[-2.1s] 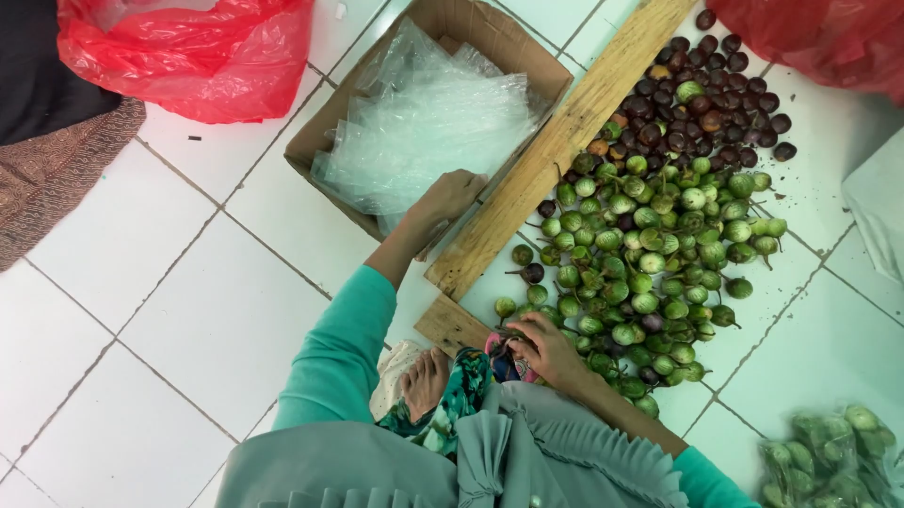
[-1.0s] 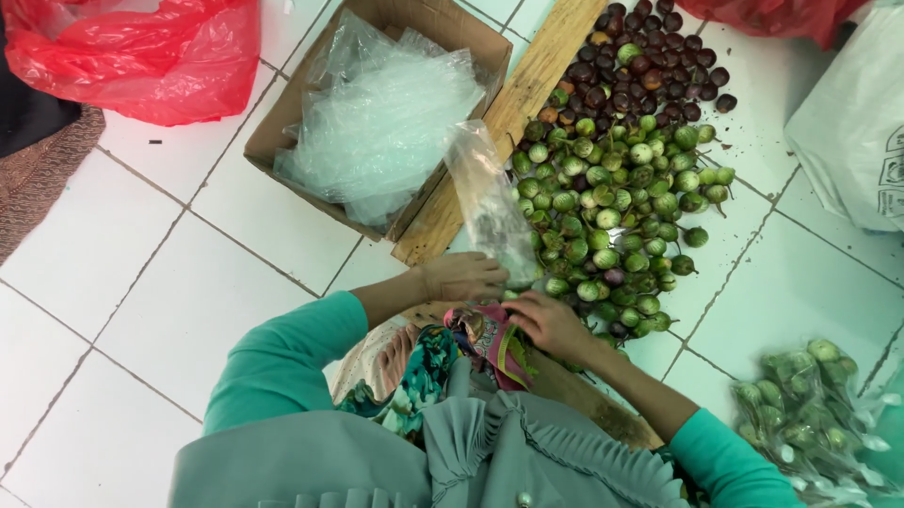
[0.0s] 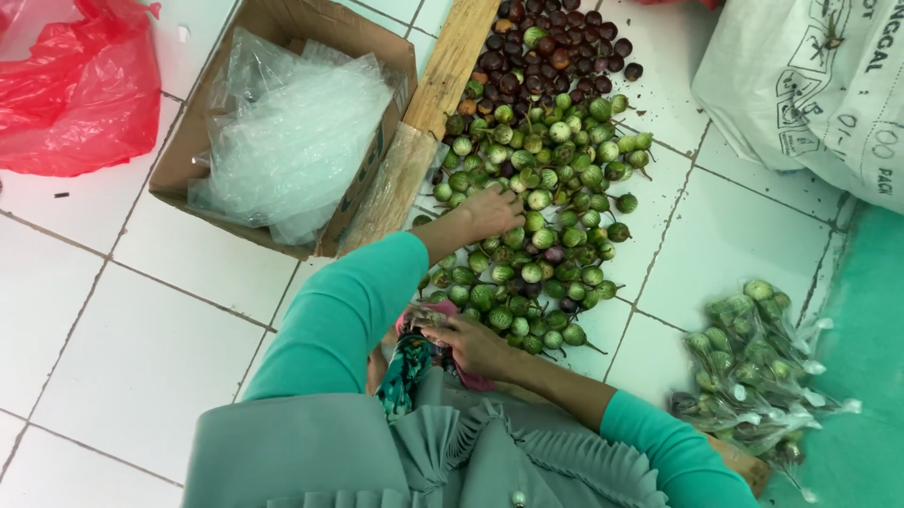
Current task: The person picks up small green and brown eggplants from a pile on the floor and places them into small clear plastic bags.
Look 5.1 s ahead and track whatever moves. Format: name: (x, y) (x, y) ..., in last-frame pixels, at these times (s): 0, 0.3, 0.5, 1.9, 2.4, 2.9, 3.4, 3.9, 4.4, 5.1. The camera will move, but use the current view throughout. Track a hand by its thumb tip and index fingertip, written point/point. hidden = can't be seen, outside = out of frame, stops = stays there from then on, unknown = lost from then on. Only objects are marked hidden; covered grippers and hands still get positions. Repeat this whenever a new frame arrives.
pink patterned cloth: (441, 336) (450, 327) (454, 346) (439, 279) (437, 280) (452, 272) (437, 286) (436, 316) (425, 332) (437, 319)
small green eggplant: hidden hidden hidden hidden (436, 276) (430, 290) (428, 284) (406, 300) (416, 293) (448, 286)
left hand: (494, 220)/(518, 216) (494, 213)/(509, 208) (506, 206)/(517, 185) (441, 283)/(454, 214) (433, 283)/(441, 220) (417, 294)/(419, 251) (423, 282)/(410, 254) (397, 301)/(385, 273) (416, 308)/(408, 267) (373, 259)/(373, 259)
right hand: (456, 338)/(420, 325) (414, 336)/(407, 312) (449, 344)/(433, 333) (453, 261)/(460, 264) (437, 284)/(436, 269) (455, 257)/(460, 256) (438, 283)/(444, 265) (436, 298)/(435, 280) (409, 290)/(401, 293) (449, 276)/(443, 274)

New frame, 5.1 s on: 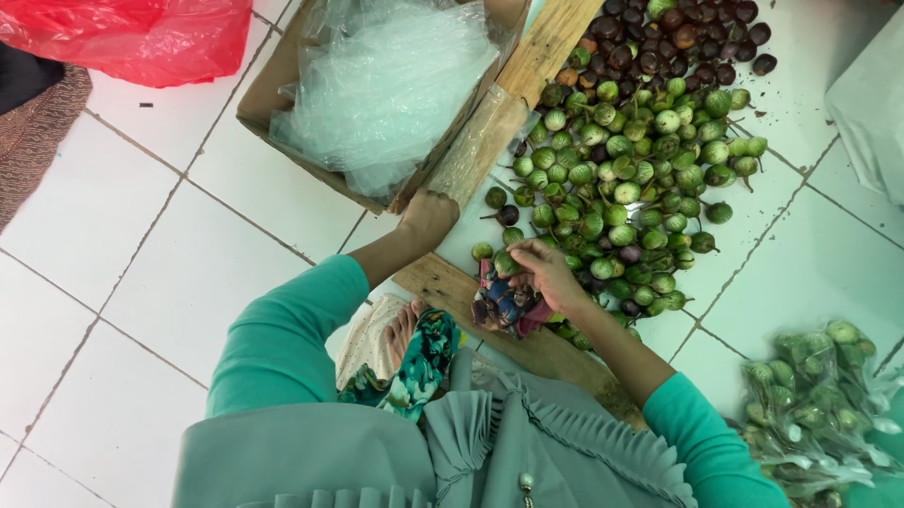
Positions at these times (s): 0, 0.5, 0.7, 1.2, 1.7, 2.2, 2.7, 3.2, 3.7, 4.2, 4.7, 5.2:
small clear plastic bag: (477, 144) (508, 206) (491, 248) (483, 226) (463, 166) stops
pink patterned cloth: (506, 301) (506, 301) (506, 301) (506, 301) (506, 289) (576, 331) (599, 326) (653, 268) (589, 225) (556, 245) (602, 218) (542, 242)
small green eggplant: (506, 262) (521, 233) (525, 226) (496, 214) (469, 202) (469, 202) (469, 202) (469, 202) (469, 202) (469, 202) (469, 202) hidden
small green eggplant: hidden hidden hidden hidden hidden hidden hidden (605, 163) (557, 174) (547, 186) (537, 196) (528, 206)
left hand: (437, 222)/(437, 221) (513, 234)/(512, 225) (504, 227)/(505, 219) (454, 196)/(463, 190) (422, 106)/(420, 98) (524, 85)/(530, 78) (594, 155)/(627, 141) (618, 174)/(606, 151) (550, 180)/(560, 169) (548, 252)/(557, 242) (555, 235)/(563, 222) (526, 208)/(533, 208)
right hand: (514, 253)/(507, 250) (549, 229)/(543, 227) (546, 228)/(545, 223) (523, 234)/(506, 217) (509, 303)/(494, 297) (574, 318)/(561, 304) (603, 326)/(590, 313) (668, 277)/(657, 251) (581, 230)/(578, 211) (557, 212)/(559, 216) (656, 190)/(642, 168) (537, 253)/(545, 213)

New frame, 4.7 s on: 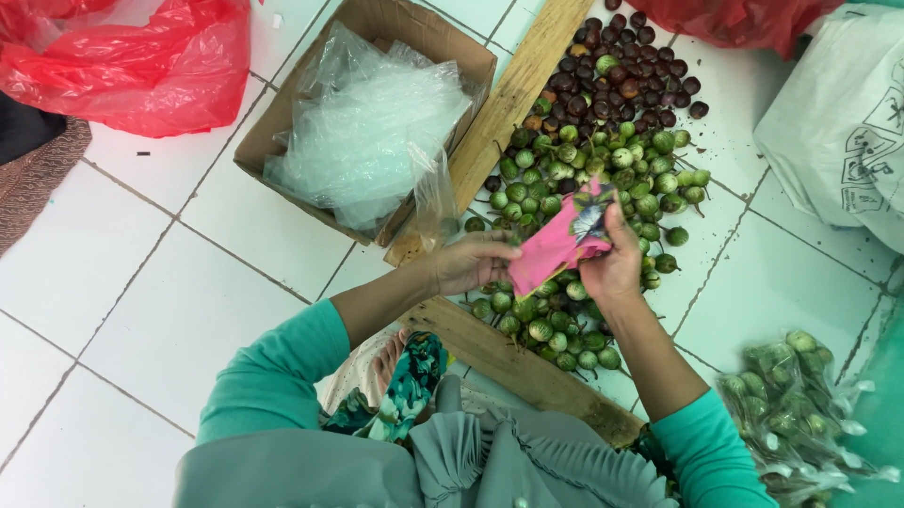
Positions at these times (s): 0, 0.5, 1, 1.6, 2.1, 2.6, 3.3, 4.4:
small clear plastic bag: (434, 198) (434, 198) (434, 198) (431, 191) (438, 203) (442, 212) (446, 220) (433, 208)
pink patterned cloth: (565, 237) (511, 258) (488, 320) (488, 320) (488, 320) (488, 320) (483, 322) (590, 275)
small green eggplant: (505, 220) (498, 230) (466, 210) (455, 124) hidden hidden hidden (441, 215)
left hand: (523, 252)/(531, 243) (495, 229)/(502, 231) (471, 225)/(475, 189) (396, 160)/(416, 138) (419, 163)/(419, 163) (423, 179)/(421, 177) (482, 153)/(492, 153) (540, 252)/(545, 239)
right hand: (610, 210)/(597, 192) (508, 270)/(512, 232) (495, 259)/(486, 250) (473, 108)/(471, 124) (426, 164)/(438, 168) (457, 215)/(453, 217) (498, 331)/(484, 305) (598, 290)/(589, 252)

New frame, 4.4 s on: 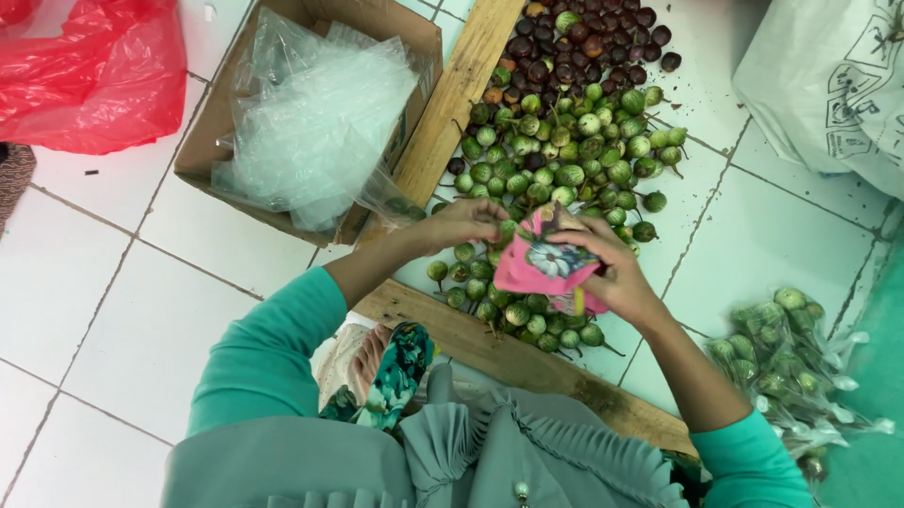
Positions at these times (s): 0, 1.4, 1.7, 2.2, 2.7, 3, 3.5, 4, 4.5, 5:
small clear plastic bag: (388, 199) (388, 199) (388, 199) (388, 199) (388, 199) (388, 199) (388, 200) (433, 209) (428, 209) (416, 198)
pink patterned cloth: (548, 262) (490, 257) (518, 230) (488, 258) (462, 324) stops
small green eggplant: (507, 230) (476, 259) (487, 240) (464, 256) (404, 292) (384, 252) (395, 164) (432, 185) hidden hidden
left hand: (501, 240)/(508, 224) (482, 274)/(475, 266) (494, 260)/(493, 236) (467, 268)/(475, 251) (402, 304)/(417, 282) (387, 269)/(402, 246) (368, 161)/(364, 160) (436, 175)/(433, 172) (434, 167)/(436, 165) (409, 134)/(416, 137)
right hand: (562, 276)/(548, 236) (487, 254)/(491, 230) (507, 224)/(513, 214) (470, 249)/(477, 253) (453, 320)/(442, 273) (397, 239)/(392, 253) (417, 152)/(420, 164) (452, 166)/(460, 173) (439, 189)/(445, 189) (426, 200)/(444, 196)

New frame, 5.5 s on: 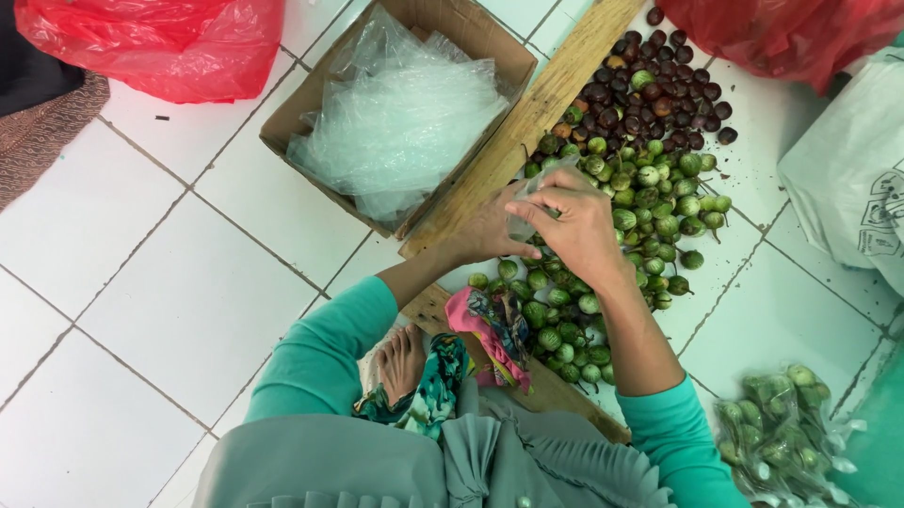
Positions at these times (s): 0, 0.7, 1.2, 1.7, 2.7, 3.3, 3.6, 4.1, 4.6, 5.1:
small clear plastic bag: (525, 209) (539, 236) (518, 253) (520, 257) (510, 223) (507, 258) (496, 265) (500, 266) (478, 232) (487, 234)
left hand: (546, 257)/(533, 181) (531, 294)/(525, 287) (522, 292)/(514, 300) (535, 292)/(502, 289) (545, 269)/(525, 272) (514, 299)/(485, 304) (506, 304)/(489, 313) (507, 300)/(479, 308) (475, 239)/(464, 264) (481, 240)/(481, 262)
right hand: (509, 199)/(525, 213) (558, 212)/(576, 206) (552, 250)/(560, 246) (530, 250)/(539, 248) (528, 249)/(553, 179) (523, 254)/(517, 198) (574, 203)/(577, 200) (527, 224)/(528, 217) (477, 333)/(474, 294) (505, 253)/(504, 234)

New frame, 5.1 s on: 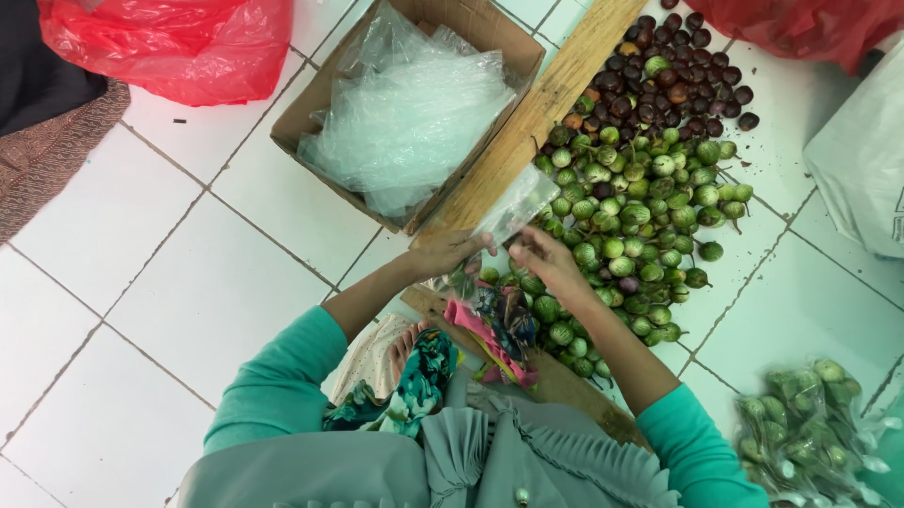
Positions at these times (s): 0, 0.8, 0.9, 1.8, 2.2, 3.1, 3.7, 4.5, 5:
small clear plastic bag: (497, 229) (511, 258) (510, 257) (510, 232) (500, 228) (501, 241) (500, 258) (512, 258) (505, 251)
left hand: (490, 234)/(491, 257) (505, 263)/(495, 287) (504, 267)/(493, 287) (503, 245)/(500, 271) (495, 238)/(489, 267) (498, 247)/(494, 277) (500, 273)/(481, 301) (503, 263)/(492, 295) (502, 252)/(492, 288)
right hand: (515, 248)/(515, 228) (536, 219)/(542, 212) (536, 214)/(546, 218) (527, 222)/(533, 223) (585, 193)/(586, 164) (517, 234)/(521, 205) (588, 179)/(577, 176) (554, 216)/(554, 208) (509, 229)/(510, 230)

